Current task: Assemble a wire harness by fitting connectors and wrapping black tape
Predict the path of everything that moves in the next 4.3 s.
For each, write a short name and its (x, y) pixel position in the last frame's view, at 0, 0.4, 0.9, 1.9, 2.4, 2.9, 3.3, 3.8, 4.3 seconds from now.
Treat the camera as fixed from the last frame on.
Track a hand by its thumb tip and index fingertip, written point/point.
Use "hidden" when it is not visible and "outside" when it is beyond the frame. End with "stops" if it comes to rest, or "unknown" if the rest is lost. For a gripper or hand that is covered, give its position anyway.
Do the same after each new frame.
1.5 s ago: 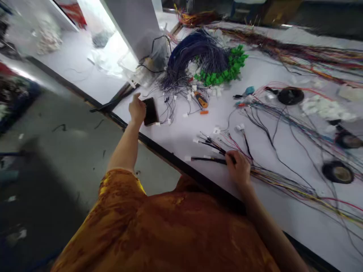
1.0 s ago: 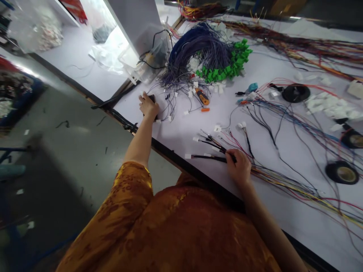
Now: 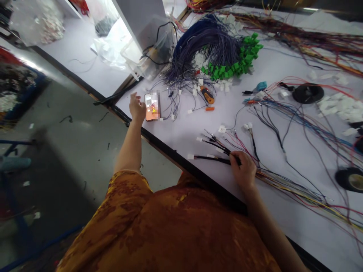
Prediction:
multicolored wire harness with black taped branches: (261, 174) (261, 174) (262, 173) (262, 178) (263, 181) stops
left hand: (141, 105)/(138, 92) (159, 107)/(144, 94) (161, 104)/(146, 91) (207, 145)/(208, 145) (204, 148)/(206, 132) (229, 158)/(248, 150) (244, 159)/(270, 155) (294, 167)/(308, 170) (327, 149)/(337, 140)
right hand: (231, 155)/(229, 155) (231, 156)/(229, 156) (229, 156)/(228, 155) (287, 186)/(285, 182) (325, 205)/(316, 200) unknown

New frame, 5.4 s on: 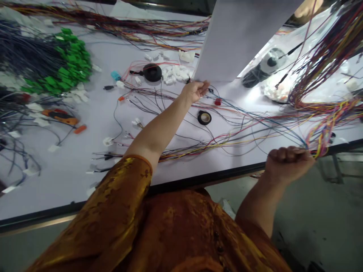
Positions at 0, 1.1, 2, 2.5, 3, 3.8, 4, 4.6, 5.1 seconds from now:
blue wire with light blue connector: (252, 116) (174, 129) (141, 137) (165, 139) (165, 144) (132, 173) (131, 173) (138, 181) (142, 184)
right hand: (300, 149)/(284, 154) (209, 149)/(209, 154) (202, 139)/(205, 142) (205, 132)/(206, 140) (210, 135)/(210, 137) (149, 163)/(147, 161) (147, 160)/(147, 161) (142, 160)/(141, 161) (137, 154)/(138, 155)

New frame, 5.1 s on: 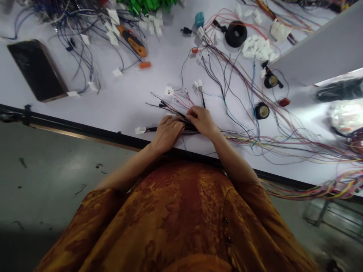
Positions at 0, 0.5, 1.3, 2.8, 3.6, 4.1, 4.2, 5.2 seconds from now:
black tape roll: (261, 111) (261, 111) (261, 111) (261, 111) (261, 111) (261, 111) (261, 111) (175, 99)
blue wire with light blue connector: (184, 145) (184, 146) (187, 153) (165, 119) (166, 121) (161, 122) (158, 119) (158, 107)
left hand: (183, 127)/(184, 130) (182, 129)/(183, 128) (182, 129)/(183, 127) (151, 111)/(156, 112) (154, 115)/(157, 118) (146, 108)/(151, 112) (141, 107)/(146, 111) (141, 99)/(146, 103)
right hand: (187, 116)/(187, 118) (193, 114)/(193, 115) (201, 123)/(199, 121) (163, 116)/(168, 120) (161, 118)/(165, 124) (158, 117)/(159, 123) (162, 118)/(163, 122) (174, 91)/(175, 88)

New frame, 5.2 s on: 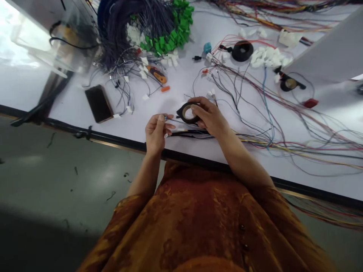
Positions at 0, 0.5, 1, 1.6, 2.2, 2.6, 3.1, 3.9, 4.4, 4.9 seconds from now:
black tape roll: (190, 113) (180, 129) (189, 125) (188, 116) (200, 120) (199, 117) (203, 117) (206, 120) (214, 127) (207, 131)
blue wire with light blue connector: (176, 120) (173, 120) (176, 119) (179, 124) (182, 119) (190, 131) (187, 127) (194, 129) (187, 114) (183, 122)
left hand: (164, 114)/(167, 117) (164, 110)/(168, 115) (165, 111)/(167, 116) (175, 119)/(176, 121) (181, 115)/(184, 122) (196, 126)/(195, 129) (191, 121)/(192, 127) (208, 131)/(205, 132) (208, 126)/(204, 126) (203, 128)/(198, 132)
right hand: (188, 106)/(189, 104) (177, 137)/(177, 125) (187, 129)/(183, 118) (190, 111)/(191, 110) (202, 116)/(199, 110) (198, 114)/(196, 111) (206, 113)/(205, 109) (208, 124)/(211, 117) (207, 129)/(212, 118) (200, 134)/(198, 138)

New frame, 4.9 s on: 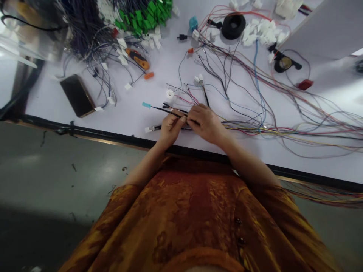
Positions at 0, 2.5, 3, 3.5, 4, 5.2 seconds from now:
black tape roll: (194, 119) (209, 142) stops
blue wire with light blue connector: (167, 111) (177, 123) stops
orange wire with orange connector: (237, 12) (237, 12) (243, 46) (242, 56) (249, 70) (212, 89)
left hand: (188, 116)/(185, 121) (216, 108)/(218, 106) outside outside outside outside
right hand: (186, 124)/(185, 128) (294, 75)/(294, 77) (282, 124)/(269, 123) (267, 98)/(270, 87) (255, 73)/(240, 83) (242, 133)/(236, 137)

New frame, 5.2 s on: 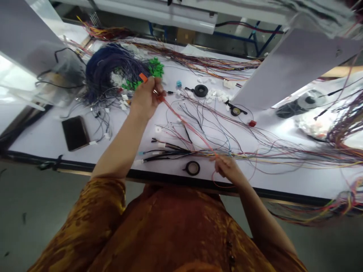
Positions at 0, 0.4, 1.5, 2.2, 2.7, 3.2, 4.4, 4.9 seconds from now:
black tape roll: (193, 168) (193, 168) (193, 168) (193, 168) (193, 168) hidden (157, 136) (150, 152)
orange wire with orange connector: (190, 127) (182, 124) (188, 155) (183, 150) (183, 150) (183, 151) (191, 155) (186, 154)
left hand: (157, 72)/(160, 81) (126, 85)/(128, 92) (138, 154)/(140, 156) (137, 136)/(139, 144) (138, 138)/(140, 143) (142, 142)/(142, 145) (135, 137)/(137, 141) (136, 135)/(137, 139)
right hand: (213, 158)/(211, 162) (229, 135)/(232, 141) (221, 125)/(218, 125) (143, 135)/(146, 137) (146, 141)/(149, 144) (146, 143)/(150, 147) (153, 130)/(154, 129) (145, 158)/(144, 149)

